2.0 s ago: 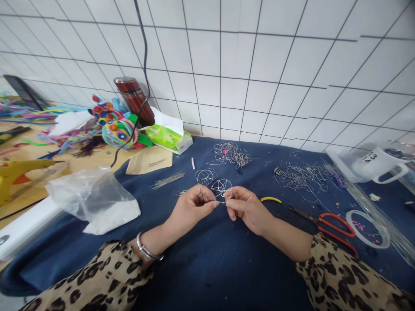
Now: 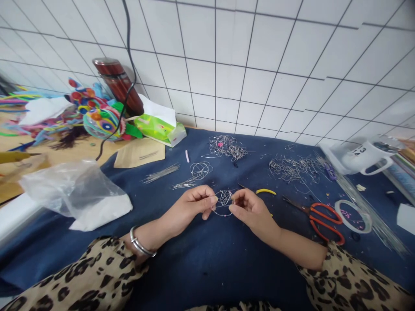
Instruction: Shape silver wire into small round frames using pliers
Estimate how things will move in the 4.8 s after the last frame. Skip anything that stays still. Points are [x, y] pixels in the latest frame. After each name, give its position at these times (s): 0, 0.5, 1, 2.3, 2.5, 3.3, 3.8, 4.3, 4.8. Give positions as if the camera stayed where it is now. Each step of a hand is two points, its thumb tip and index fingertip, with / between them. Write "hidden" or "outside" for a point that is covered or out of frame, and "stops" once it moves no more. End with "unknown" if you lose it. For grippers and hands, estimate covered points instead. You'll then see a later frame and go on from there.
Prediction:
round silver wire frame with pink beads: [223, 204] [225, 210] [224, 214] [216, 214] [215, 216] [215, 211] [219, 216] [226, 208] [228, 205]
left hand: [217, 198]/[215, 205] [219, 201]/[219, 210] [220, 206]/[224, 201] [211, 209]/[215, 202] [211, 210]/[216, 203] [212, 206]/[214, 199] [214, 211]/[218, 206] [215, 209]/[218, 205] [215, 223]/[228, 215]
right hand: [232, 207]/[234, 200] [230, 209]/[233, 199] [229, 213]/[230, 200] [225, 218]/[225, 203] [224, 221]/[224, 205] [225, 219]/[229, 216] [227, 212]/[232, 218] [237, 202]/[239, 209] [238, 202]/[240, 208]

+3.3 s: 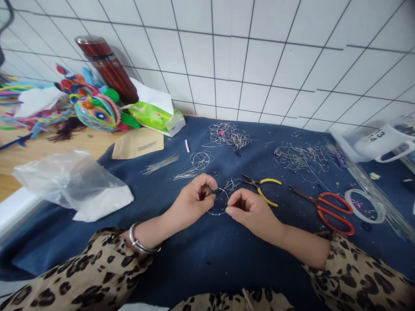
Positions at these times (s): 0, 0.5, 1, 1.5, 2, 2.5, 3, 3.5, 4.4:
round silver wire frame with pink beads: [218, 202] [222, 207] [229, 199] [231, 196] [229, 196] [230, 192] stops
left hand: [214, 197]/[216, 190] [216, 202]/[220, 197] [218, 200]/[220, 196] [217, 214]/[232, 206] [221, 206]/[223, 192] [221, 203]/[223, 185] [221, 203]/[225, 184] [222, 201]/[224, 183] [220, 201]/[221, 189]
right hand: [228, 210]/[232, 207] [230, 203]/[236, 209] [241, 192]/[243, 200] stops

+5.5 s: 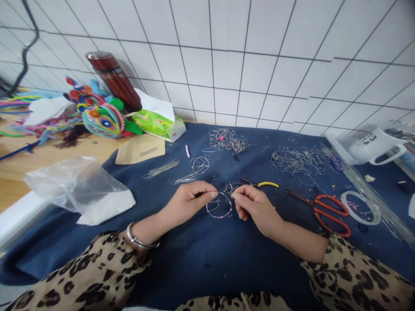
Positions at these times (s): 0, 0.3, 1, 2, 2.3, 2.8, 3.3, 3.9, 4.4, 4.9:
round silver wire frame with pink beads: [219, 205] [202, 183] [209, 202] [209, 201] [209, 203] [208, 206] [215, 199] [220, 201] [225, 194] [226, 193]
left hand: [216, 194]/[218, 197] [197, 175]/[198, 179] [205, 191]/[198, 198] [207, 189]/[207, 193] [207, 193]/[209, 194] [205, 193]/[205, 196] [205, 189]/[205, 194] [211, 193]/[210, 197] [216, 197]/[214, 194] [216, 200]/[215, 193]
right hand: [236, 194]/[236, 200] [236, 196]/[237, 200] [239, 193]/[238, 197] [235, 196]/[232, 189] [238, 193]/[233, 187] [238, 193]/[233, 188] [228, 208]/[224, 206] [229, 206]/[227, 217] [234, 199]/[231, 208] [234, 199]/[231, 208]

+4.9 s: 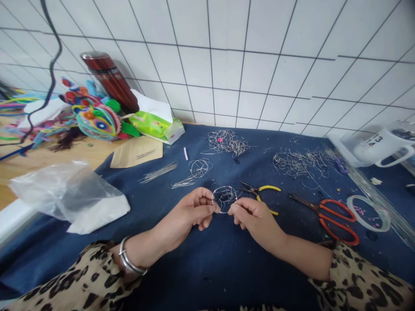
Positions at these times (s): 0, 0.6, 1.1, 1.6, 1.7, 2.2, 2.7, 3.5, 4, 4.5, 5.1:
round silver wire frame with pink beads: [225, 200] [224, 201] [224, 202] [220, 213] [219, 216] [215, 225] [215, 216] [220, 209] [221, 218] [224, 221] [221, 214]
left hand: [215, 207]/[214, 200] [216, 205]/[218, 193] [217, 207]/[219, 198] [214, 201]/[216, 196] [216, 203]/[219, 199] [217, 209]/[221, 213] [213, 203]/[213, 207] [214, 203]/[213, 207] [215, 209]/[220, 208] [217, 212]/[224, 213] [216, 207]/[219, 209]
right hand: [234, 207]/[230, 216] [234, 207]/[231, 217] [234, 207]/[233, 218] [232, 213]/[233, 225] [231, 216]/[233, 228] [227, 219]/[231, 230] [227, 222]/[230, 230] [231, 209]/[230, 207] [230, 214]/[228, 201] [231, 208]/[230, 210] [231, 207]/[229, 205]

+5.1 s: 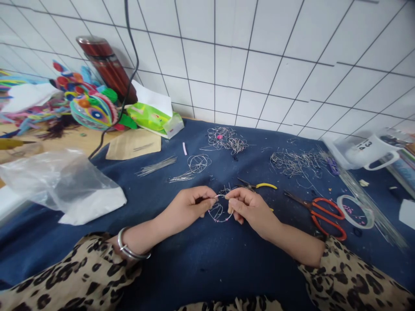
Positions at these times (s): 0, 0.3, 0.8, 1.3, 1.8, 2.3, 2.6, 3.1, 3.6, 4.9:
round silver wire frame with pink beads: [220, 208] [218, 200] [218, 204] [214, 217] [211, 226] [210, 223] [212, 218] [212, 213] [215, 215] [216, 214]
left hand: [216, 201]/[218, 204] [213, 194]/[214, 194] [213, 197]/[217, 197] [213, 203]/[218, 206] [213, 211]/[219, 218] [212, 209]/[217, 215] [209, 205]/[214, 210] [208, 200]/[214, 206] [209, 203]/[218, 207] [210, 203]/[217, 208]
right hand: [231, 201]/[228, 199] [225, 216]/[225, 198] [227, 215]/[226, 191] [226, 225]/[221, 206] [224, 232]/[223, 217] [223, 226]/[226, 223] [226, 215]/[230, 214] [238, 192]/[234, 188] [236, 193]/[234, 193] [238, 193]/[235, 192]

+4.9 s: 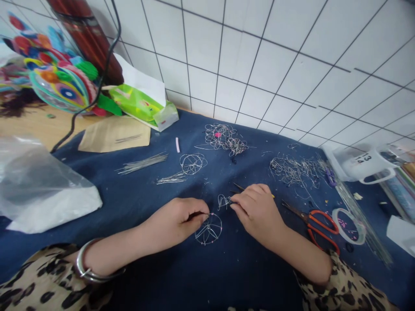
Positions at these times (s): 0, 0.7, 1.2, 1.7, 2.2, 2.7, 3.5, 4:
round silver wire frame with pink beads: [208, 229] [208, 231] [210, 229] [213, 229] [216, 232] [219, 228] stops
left hand: [203, 216]/[210, 221] [203, 217]/[209, 223] [205, 216]/[210, 220] [208, 220]/[210, 219] [213, 220]/[210, 220] [213, 215]/[213, 212] [215, 219]/[213, 219] [212, 213]/[211, 215]
right hand: [235, 204]/[232, 202] [240, 209]/[231, 212] [238, 212]/[234, 211] [231, 214]/[227, 212] [226, 220]/[227, 214] [229, 217]/[232, 215] [227, 219]/[230, 216] [229, 216]/[232, 214]

